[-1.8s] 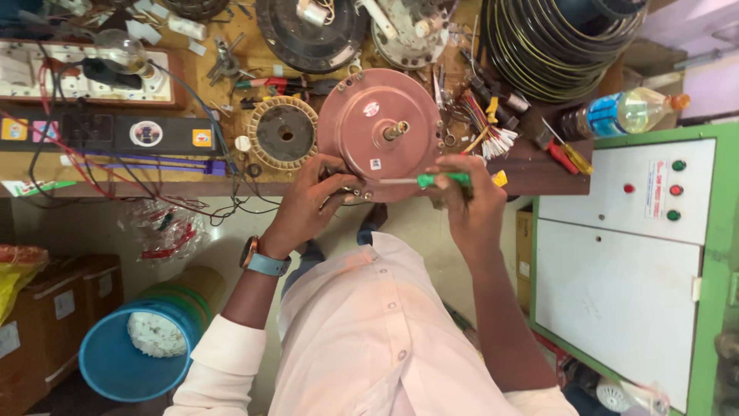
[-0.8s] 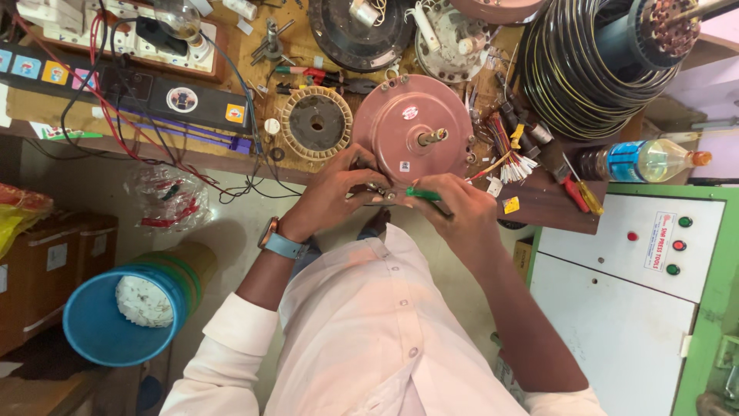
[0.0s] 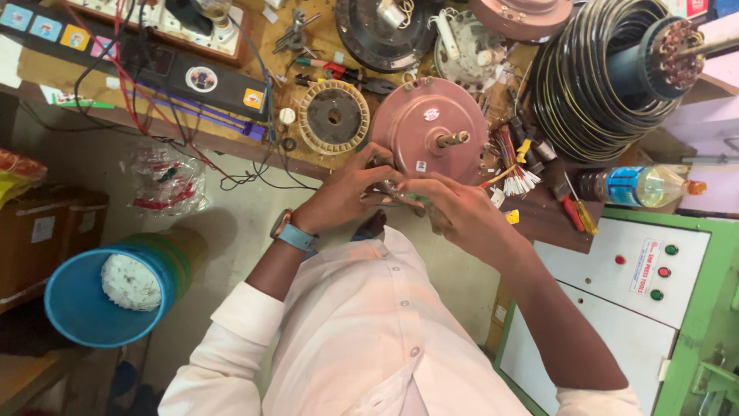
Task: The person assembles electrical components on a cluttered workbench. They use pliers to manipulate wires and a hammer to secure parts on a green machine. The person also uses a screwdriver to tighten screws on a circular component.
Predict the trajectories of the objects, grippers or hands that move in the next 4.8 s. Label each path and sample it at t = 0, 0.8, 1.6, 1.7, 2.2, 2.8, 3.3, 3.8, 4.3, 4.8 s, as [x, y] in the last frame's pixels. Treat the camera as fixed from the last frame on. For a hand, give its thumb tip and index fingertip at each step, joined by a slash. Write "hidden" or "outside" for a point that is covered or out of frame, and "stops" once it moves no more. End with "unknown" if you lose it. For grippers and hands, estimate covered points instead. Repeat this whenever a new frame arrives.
green-handled screwdriver: [406, 196] [415, 184] [414, 181] [405, 188] [406, 186] [391, 180] [429, 184] [419, 185] [407, 186] [394, 187]
left hand: [390, 202]/[400, 181] [381, 199]/[395, 180] [380, 194]/[390, 154] [375, 178]/[374, 141] [336, 154]/[346, 161] [252, 169]/[286, 178] [342, 191]/[342, 190] [336, 192]/[342, 199] [304, 189]/[335, 199] [248, 198]/[294, 196]
right hand: [416, 212]/[411, 184] [407, 199]/[417, 177] [401, 197]/[410, 176] [399, 197]/[407, 177] [396, 194]/[403, 168] [375, 186]/[386, 152] [409, 187]/[432, 165] [394, 198]/[396, 172] [390, 196]/[382, 169] [386, 195]/[403, 170]

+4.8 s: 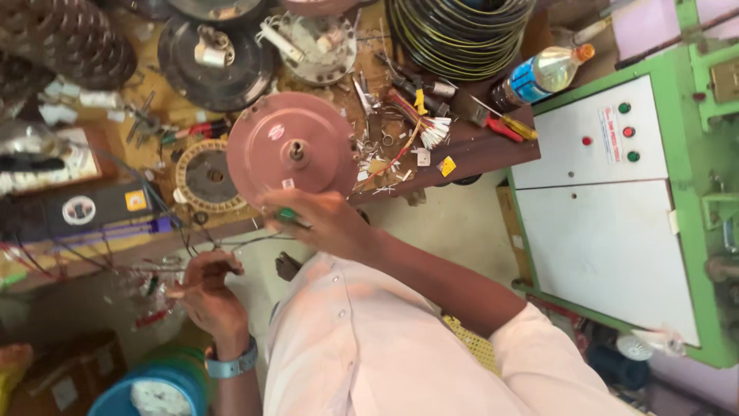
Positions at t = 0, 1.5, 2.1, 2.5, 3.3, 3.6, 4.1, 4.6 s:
green-handled screwdriver: [285, 215] [478, 164] [409, 164] [420, 159] [371, 90] [280, 94] [301, 31] [419, 76]
left hand: [170, 293]/[226, 262] [340, 162]/[339, 151] [377, 171]/[374, 170] [398, 171]/[396, 162] [364, 182]/[356, 172] [160, 286]/[204, 252] [230, 144]/[216, 137] [267, 116]/[260, 104]
right hand: [284, 225]/[282, 196] [456, 154]/[459, 147] [389, 169]/[384, 168] [406, 169]/[395, 170] [345, 114]/[339, 101] [271, 115]/[263, 104] [297, 48]/[289, 46] [423, 68]/[440, 34]

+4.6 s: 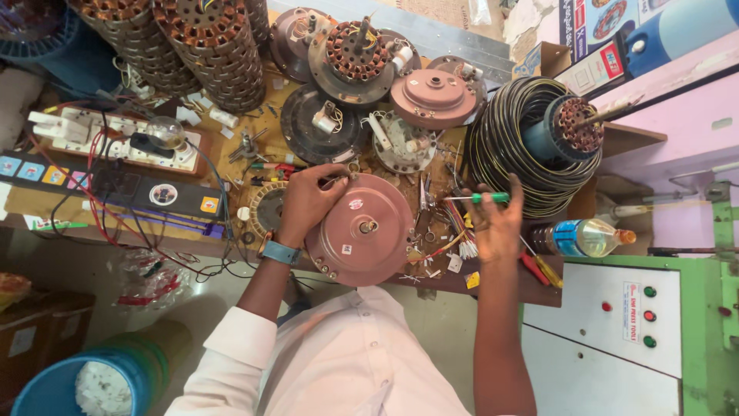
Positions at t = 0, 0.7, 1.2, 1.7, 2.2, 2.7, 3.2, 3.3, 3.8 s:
green-handled screwdriver: [478, 198] [383, 171] [355, 171] [360, 156] [360, 153] [352, 158] [341, 158] [339, 157] [346, 164]
left hand: [345, 181]/[343, 170] [341, 183]/[346, 171] [341, 180]/[341, 160] [344, 180]/[347, 165] [341, 178]/[345, 163] [341, 177]/[337, 163] [340, 178]/[324, 131] [340, 177]/[316, 126] [336, 178]/[331, 147]
right hand: [484, 194]/[507, 174] [368, 172]/[383, 156] [359, 176]/[351, 156] [348, 167]/[354, 148] [345, 168]/[349, 145] [340, 168]/[346, 146] [342, 175]/[331, 146] [340, 174]/[333, 147] [342, 188]/[331, 148]

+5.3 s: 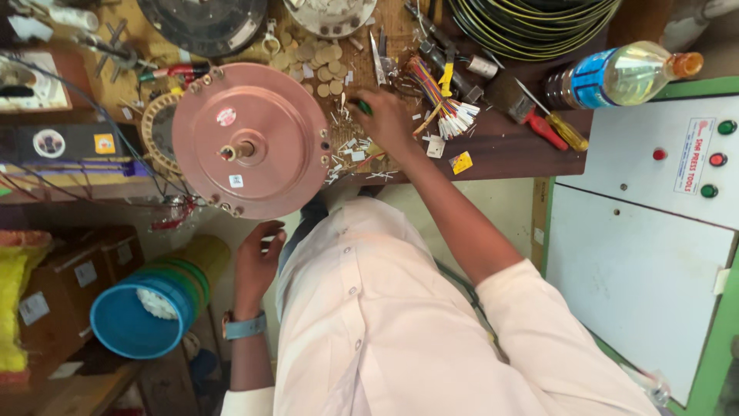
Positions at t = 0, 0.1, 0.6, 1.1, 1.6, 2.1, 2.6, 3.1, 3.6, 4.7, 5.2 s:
green-handled screwdriver: [364, 107] [378, 107] [460, 102] [482, 157] [418, 146] [411, 143] [439, 148] [509, 228] [506, 287] [418, 183] [459, 186]
left hand: [282, 234]/[280, 224] [297, 231]/[294, 220] [337, 147]/[346, 114] [357, 125]/[357, 115] [379, 145]/[381, 137] [382, 147]/[380, 135] [378, 173]/[379, 163] [343, 173]/[341, 168] [355, 128]/[351, 117] [384, 173]/[386, 165] [379, 111]/[372, 98]
right hand: [348, 107]/[349, 95] [340, 99]/[335, 86] [435, 91]/[437, 96] [464, 146]/[463, 146] [396, 138]/[392, 139] [386, 135]/[384, 136] [439, 122]/[435, 124] [534, 196]/[527, 195] [537, 262]/[532, 261] [401, 170]/[397, 168] [469, 157]/[463, 143]

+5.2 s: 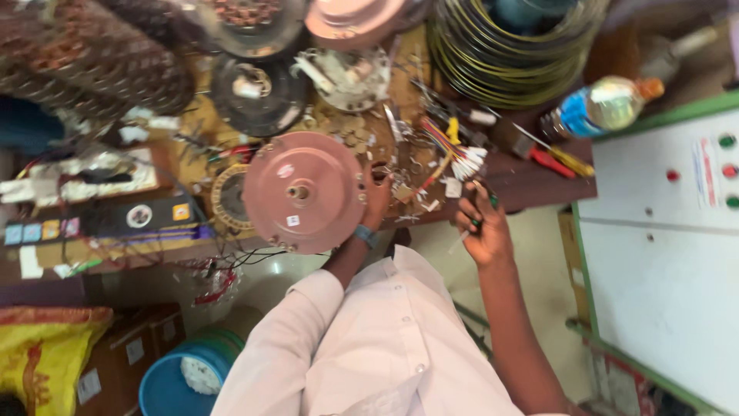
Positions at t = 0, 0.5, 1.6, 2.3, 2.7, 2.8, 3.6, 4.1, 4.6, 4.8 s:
green-handled screwdriver: [480, 217] [398, 177] [405, 180] [484, 134] [430, 141] [408, 149] [392, 156] [384, 174] [380, 150] [380, 154]
left hand: [399, 165]/[392, 156] [364, 234]/[362, 223] [334, 247]/[335, 243] [369, 255]/[361, 237] [370, 187]/[356, 182] [367, 186]/[356, 181] [371, 185]/[357, 178] [376, 184]/[360, 177] [375, 181]/[360, 176] [377, 192]/[356, 179]
right hand: [484, 190]/[476, 180] [375, 182]/[381, 172] [388, 184]/[386, 173] [471, 136]/[485, 101] [431, 148]/[441, 105] [405, 158]/[411, 119] [386, 165]/[391, 148] [385, 180]/[371, 163] [373, 168]/[367, 151] [376, 174]/[374, 155]

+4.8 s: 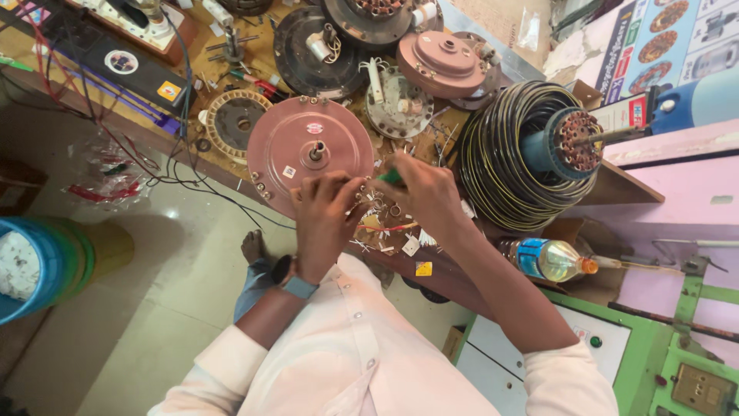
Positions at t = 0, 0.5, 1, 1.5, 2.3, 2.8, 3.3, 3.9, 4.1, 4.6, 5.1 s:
green-handled screwdriver: [390, 177] [382, 185] [379, 192] [397, 177] [383, 197] [374, 194] [379, 199] [422, 210] [402, 212] [405, 191] [405, 191]
pink fan motor housing with shaft and stickers: [311, 156] [311, 156] [311, 156] [311, 156] [314, 166] [314, 167] [315, 162] [308, 158] [301, 157] [296, 157] [276, 153]
left hand: [366, 204]/[359, 182] [204, 194]/[237, 192] [253, 173]/[261, 175] [275, 164]/[279, 164] [321, 173]/[341, 151] [329, 172]/[329, 154] [322, 145]/[339, 147] [301, 155]/[317, 144] [304, 156]/[298, 143] [280, 154]/[300, 123] [270, 144]/[250, 131]
right hand: [375, 190]/[385, 174] [370, 190]/[380, 173] [376, 199]/[381, 177] [381, 198]/[382, 177] [370, 204]/[380, 186] [367, 202]/[377, 177] [364, 208]/[382, 190] [412, 207]/[428, 205] [409, 220]/[411, 216] [433, 270]/[431, 264] [475, 285]/[489, 285]

